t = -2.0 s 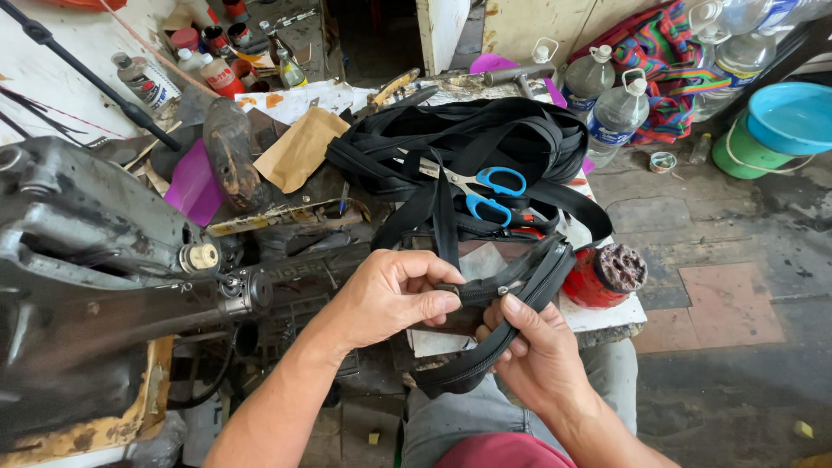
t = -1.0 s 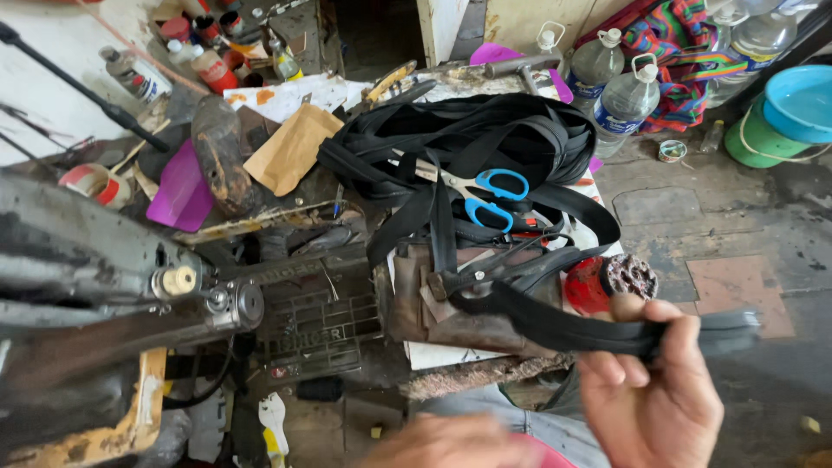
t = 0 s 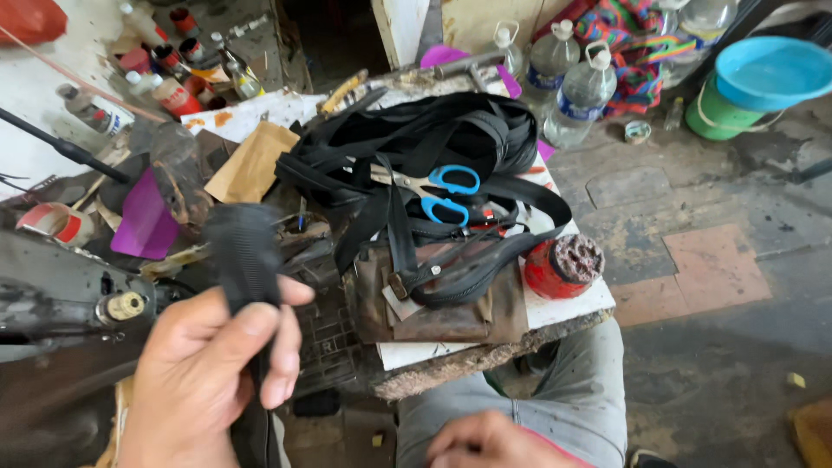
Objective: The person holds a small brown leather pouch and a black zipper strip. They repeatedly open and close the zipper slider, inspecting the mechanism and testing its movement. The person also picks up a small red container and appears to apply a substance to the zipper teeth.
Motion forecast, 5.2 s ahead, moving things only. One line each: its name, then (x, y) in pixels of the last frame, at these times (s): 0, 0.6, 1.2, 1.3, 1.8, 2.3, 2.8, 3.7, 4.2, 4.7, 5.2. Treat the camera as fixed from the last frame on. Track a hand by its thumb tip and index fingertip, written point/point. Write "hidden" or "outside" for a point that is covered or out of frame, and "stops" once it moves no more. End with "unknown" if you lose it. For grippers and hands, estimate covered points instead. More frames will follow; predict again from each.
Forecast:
short black zipper strip: (257, 331) (335, 321) (359, 268) (364, 265) (391, 225) (354, 230) (372, 232) (370, 269) (392, 291) (432, 284) (530, 271)
brown leather pouch: (439, 302) (439, 302) (439, 302) (439, 302) (439, 302) (439, 302) (430, 296) (401, 319) (412, 338) (426, 340) (426, 342)
black zippered strap with buckle: (474, 266) (474, 266) (482, 227) (483, 216) (490, 211) (473, 215) stops
small rectangular leather patch: (403, 300) (403, 300) (403, 300) (403, 300) (406, 267) (418, 218) (435, 193) stops
left hand: (269, 310)/(305, 295) (366, 303)/(365, 335) (376, 266)/(379, 293) (385, 259)/(392, 283) (403, 228)/(388, 250) (379, 212)/(376, 230) (379, 231)/(373, 247) (381, 279)/(327, 291) (398, 309)/(380, 321) (441, 293)/(430, 296) (536, 291)/(509, 286)
right hand: (434, 459)/(433, 467) (551, 305)/(544, 297) (447, 276)/(437, 254) (440, 267)/(442, 242) (420, 258)/(425, 222) (451, 186)/(437, 179) (441, 284)/(454, 251) (431, 342)/(433, 345) (437, 366)/(439, 361) (509, 324)/(520, 295) (529, 318)/(532, 311)

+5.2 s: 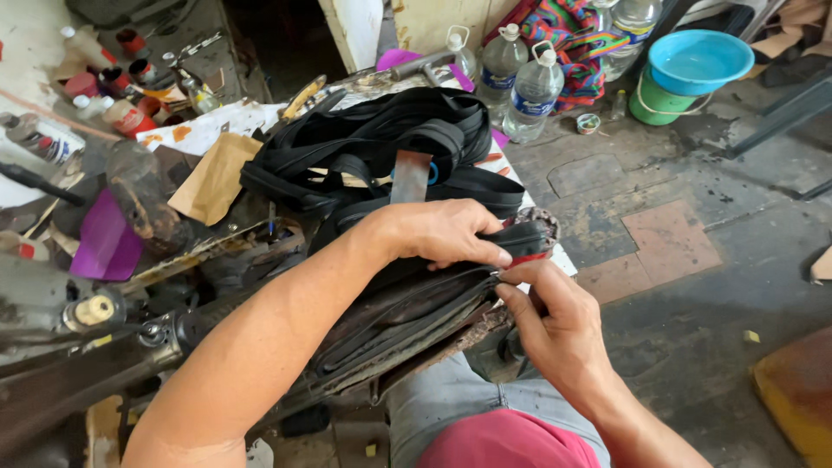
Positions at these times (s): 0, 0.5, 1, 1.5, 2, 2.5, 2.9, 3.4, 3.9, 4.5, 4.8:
short black zipper strip: (501, 244) (501, 244) (499, 248) (499, 240) (506, 262) (525, 273) (521, 269) (311, 213) (252, 259) (295, 258) (338, 209)
brown leather pouch: (410, 322) (402, 326) (403, 325) (417, 332) (433, 357) (442, 365) (435, 356) (384, 290) (383, 280) (390, 284) (386, 259)
left hand: (508, 262)/(483, 261) (509, 263)/(497, 269) (495, 267)/(491, 276) (500, 257)/(496, 268) (507, 276)/(484, 274) (516, 285)/(495, 278) (510, 279)/(497, 278) (330, 166)/(367, 166) (260, 225)/(310, 193) (301, 225)/(346, 177) (294, 138)/(300, 94)
right hand: (505, 289)/(506, 283) (499, 270)/(493, 274) (507, 277)/(517, 288) (423, 375)/(431, 380) (460, 400)/(475, 406) (465, 402)/(475, 417) (456, 395)/(461, 402) (384, 269)/(385, 265) (373, 245)/(363, 236) (377, 239)/(367, 233) (446, 239)/(371, 272)

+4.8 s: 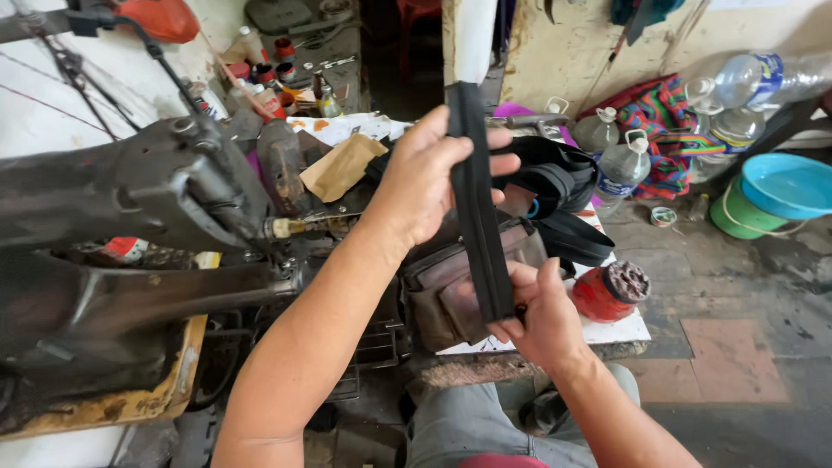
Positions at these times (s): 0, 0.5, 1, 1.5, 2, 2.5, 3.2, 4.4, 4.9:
short black zipper strip: (477, 208) (460, 193) (485, 310) (507, 362) (538, 378) (544, 389) (543, 378) (512, 353) (527, 338)
left hand: (470, 144)/(485, 114) (437, 138)/(433, 100) (460, 394)/(462, 399) (535, 354)/(529, 324) (574, 339)/(569, 336) (574, 314)/(575, 336) (571, 309)/(575, 318) (554, 325)/(557, 324) (562, 329)/(562, 330)
right hand: (556, 259)/(480, 269) (508, 292)/(505, 273) (535, 318)/(521, 217) (566, 340)/(555, 282) (590, 341)/(591, 348) (594, 339)/(592, 352) (592, 329)/(598, 343) outside (677, 307)/(673, 267)

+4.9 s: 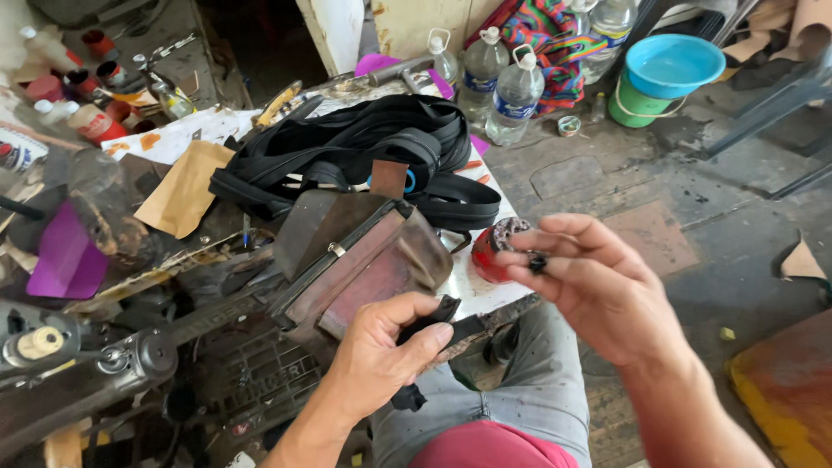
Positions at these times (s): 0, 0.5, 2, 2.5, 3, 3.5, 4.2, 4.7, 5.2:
short black zipper strip: (416, 351) (407, 348) (419, 332) (426, 324) stops
small black zipper slider: (537, 263) (511, 260) (488, 296) (489, 297) (491, 295) (489, 300) (490, 295) (488, 302) (487, 311)
left hand: (449, 330)/(453, 327) (445, 323)/(449, 325) (457, 319)/(457, 330) (461, 313)/(463, 326) (466, 314)/(474, 317) (462, 318)/(469, 328) (463, 313)/(468, 326) stops
right hand: (557, 270)/(544, 227) (519, 273)/(515, 232) (500, 302)/(498, 265) (498, 306)/(502, 270) (501, 305)/(508, 272) (500, 310)/(509, 279) (501, 299)/(503, 275) (500, 311)/(511, 286) (500, 321)/(515, 294)

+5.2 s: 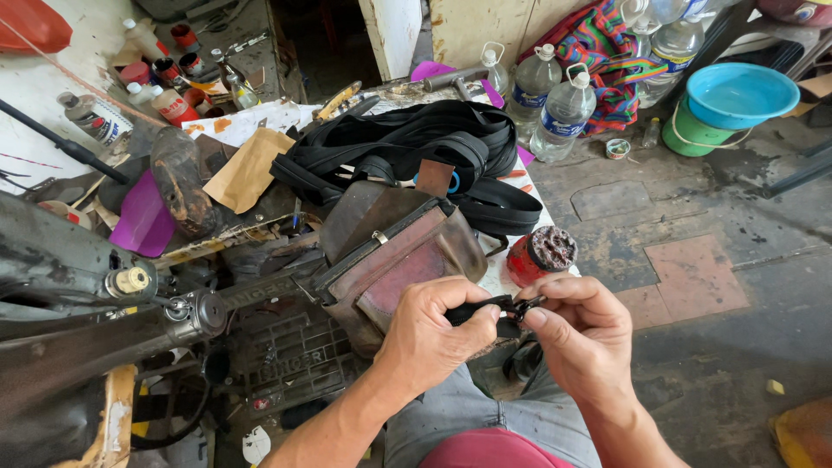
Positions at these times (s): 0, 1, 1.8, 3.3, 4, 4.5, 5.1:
short black zipper strip: (464, 313) (469, 320) (481, 320) (463, 322) stops
small black zipper slider: (520, 309) (514, 312) (473, 282) (454, 274) (459, 279) stops
left hand: (494, 309)/(494, 322) (501, 316)/(500, 325) (475, 284)/(486, 276) (455, 279)/(460, 283) (460, 283)/(465, 282) (466, 287)/(468, 282) (468, 283)/(468, 280)
right hand: (531, 321)/(550, 296) (527, 324)/(542, 294) (500, 324)/(526, 272) (484, 283)/(497, 266) (481, 291)/(483, 247) (478, 290)/(469, 271) (486, 286)/(480, 271)

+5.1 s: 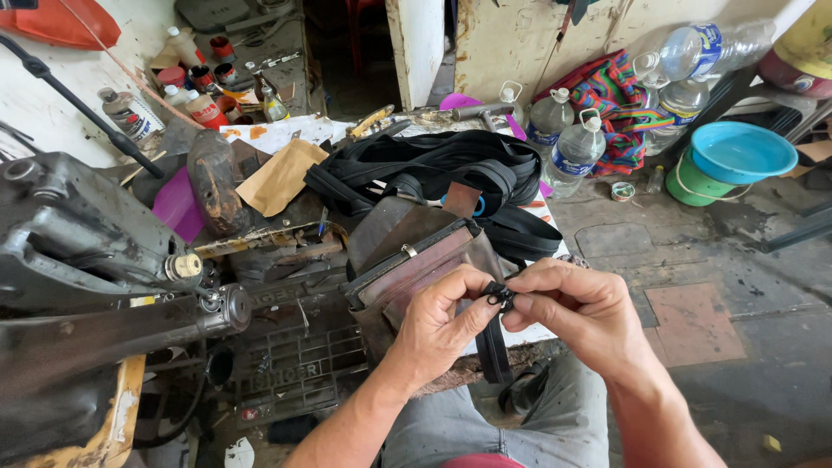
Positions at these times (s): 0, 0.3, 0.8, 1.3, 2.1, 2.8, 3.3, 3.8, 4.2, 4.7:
short black zipper strip: (490, 342) (491, 342) (490, 346) (491, 344) (495, 344) (499, 343) (507, 342) (512, 341) (519, 337) (519, 334)
small black zipper slider: (498, 296) (500, 298) (500, 303) (501, 300) (504, 296) (509, 300) (517, 294) stops
left hand: (502, 299)/(500, 297) (507, 302)/(503, 296) (506, 308)/(516, 278) (497, 308)/(518, 285) (506, 306)/(519, 286) (514, 307)/(521, 288) (514, 306)/(527, 279) (519, 308)/(531, 287) (520, 304)/(530, 287) (517, 301)/(527, 285)
right hand: (516, 304)/(512, 289) (518, 305)/(513, 289) (516, 312)/(519, 288) (520, 308)/(530, 294) (528, 304)/(541, 293) (535, 304)/(550, 293) (537, 298)/(551, 288) (541, 300)/(558, 286) (542, 293)/(570, 282) (540, 289)/(574, 286)

